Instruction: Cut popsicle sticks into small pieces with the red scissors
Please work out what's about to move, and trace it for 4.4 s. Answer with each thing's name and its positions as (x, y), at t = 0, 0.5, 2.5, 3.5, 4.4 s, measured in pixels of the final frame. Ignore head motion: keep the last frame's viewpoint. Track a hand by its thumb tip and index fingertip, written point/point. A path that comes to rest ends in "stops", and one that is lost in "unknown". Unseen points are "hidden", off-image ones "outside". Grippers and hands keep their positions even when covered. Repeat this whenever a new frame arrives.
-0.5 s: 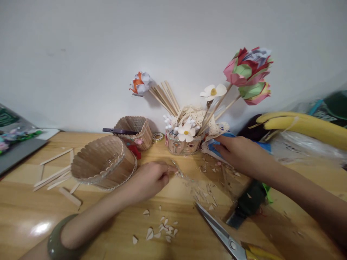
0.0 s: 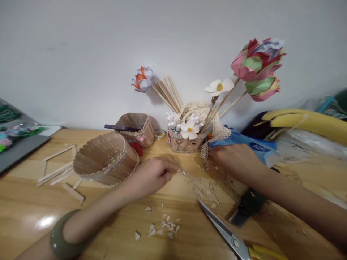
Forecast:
blue and white tissue pack: (247, 145) (247, 145) (242, 145) (240, 134) (256, 134)
left hand: (169, 172)/(181, 173) (169, 172)/(180, 173) (168, 165)/(176, 163) (171, 166)/(176, 167) (206, 155)/(205, 155)
right hand: (219, 155)/(215, 160) (217, 157)/(215, 162) (231, 159)/(219, 163) (235, 140)/(232, 129) (244, 123)/(234, 118)

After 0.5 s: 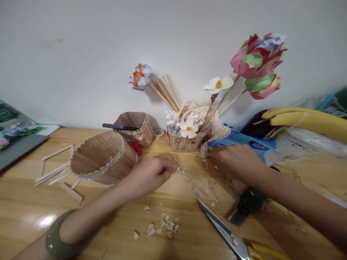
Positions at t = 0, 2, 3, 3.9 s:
blue and white tissue pack: (247, 144) (241, 144) (239, 133) (255, 132)
left hand: (168, 171)/(179, 172) (167, 164)/(175, 162) (170, 165)/(175, 166) (205, 153)/(204, 154)
right hand: (216, 156)/(215, 160) (230, 158)/(219, 162) (235, 138)/(232, 127) (244, 121)/(233, 116)

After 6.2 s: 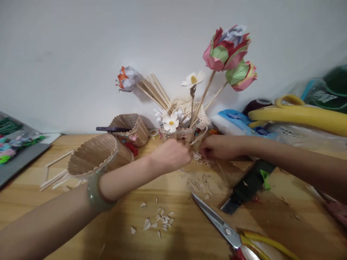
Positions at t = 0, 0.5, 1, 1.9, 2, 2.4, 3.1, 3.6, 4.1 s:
left hand: (185, 154)/(186, 154) (177, 151)/(175, 153) (180, 153)/(187, 149) (178, 173)/(189, 171) (177, 174)/(187, 172) (176, 168)/(179, 166) (173, 182)/(177, 184) (173, 183)/(178, 181) (182, 183)/(182, 183)

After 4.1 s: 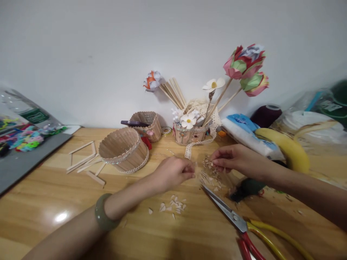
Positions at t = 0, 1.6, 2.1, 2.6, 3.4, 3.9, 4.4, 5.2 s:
scissors with red and yellow handles: (240, 222) hidden (253, 156) (230, 184) (230, 188) (229, 189) (228, 190) (232, 188)
small piece of popsicle stick: hidden (197, 155) (200, 158) (201, 153) (207, 159) (208, 160) (207, 162) (207, 164)
left hand: (194, 176)/(193, 176) (198, 156)/(191, 155) (203, 160)/(198, 158) (204, 155)/(199, 156) (206, 158)/(208, 160) (213, 162)/(205, 162) (212, 164)/(205, 165) (209, 160)/(202, 162)

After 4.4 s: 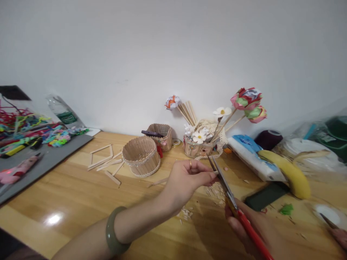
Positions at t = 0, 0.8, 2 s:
scissors with red and yellow handles: (232, 203) (237, 202) (276, 202)
small piece of popsicle stick: (216, 173) (216, 175) (231, 208)
left hand: (219, 175)/(214, 175) (218, 171)/(212, 173) (232, 210)/(228, 209)
right hand: (221, 211)/(229, 225) (225, 210)/(240, 235) (231, 204)/(239, 212)

